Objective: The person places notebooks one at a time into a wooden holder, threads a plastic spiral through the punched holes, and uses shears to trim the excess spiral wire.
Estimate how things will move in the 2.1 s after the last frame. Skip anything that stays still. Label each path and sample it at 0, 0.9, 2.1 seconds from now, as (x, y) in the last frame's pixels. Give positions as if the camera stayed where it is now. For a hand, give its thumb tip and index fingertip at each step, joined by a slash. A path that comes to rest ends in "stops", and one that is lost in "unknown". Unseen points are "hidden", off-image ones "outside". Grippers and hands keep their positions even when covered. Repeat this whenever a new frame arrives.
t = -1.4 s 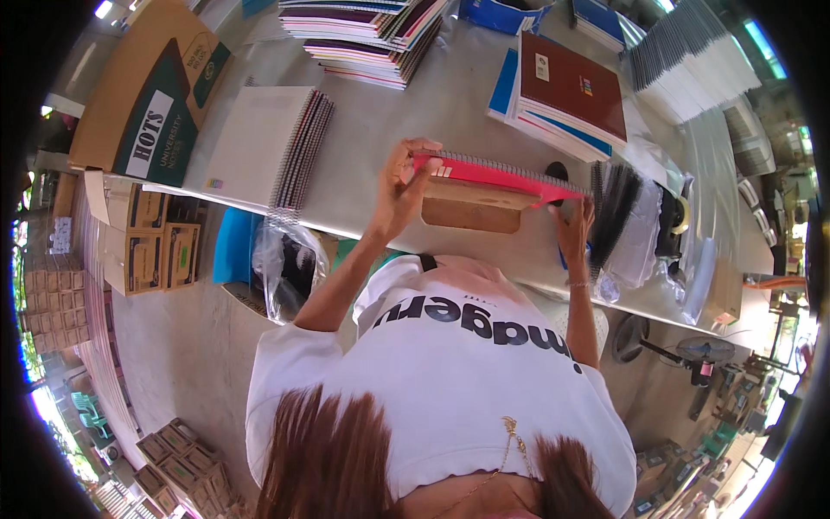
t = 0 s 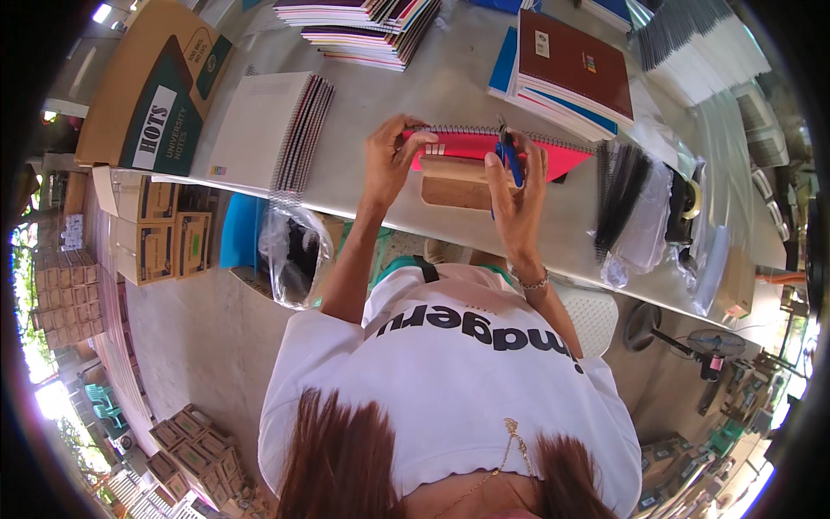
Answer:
blue-handled shears: (508, 156) (507, 167) (453, 182)
right hand: (487, 159)/(508, 135) (492, 164)/(508, 144) (438, 192)/(458, 161)

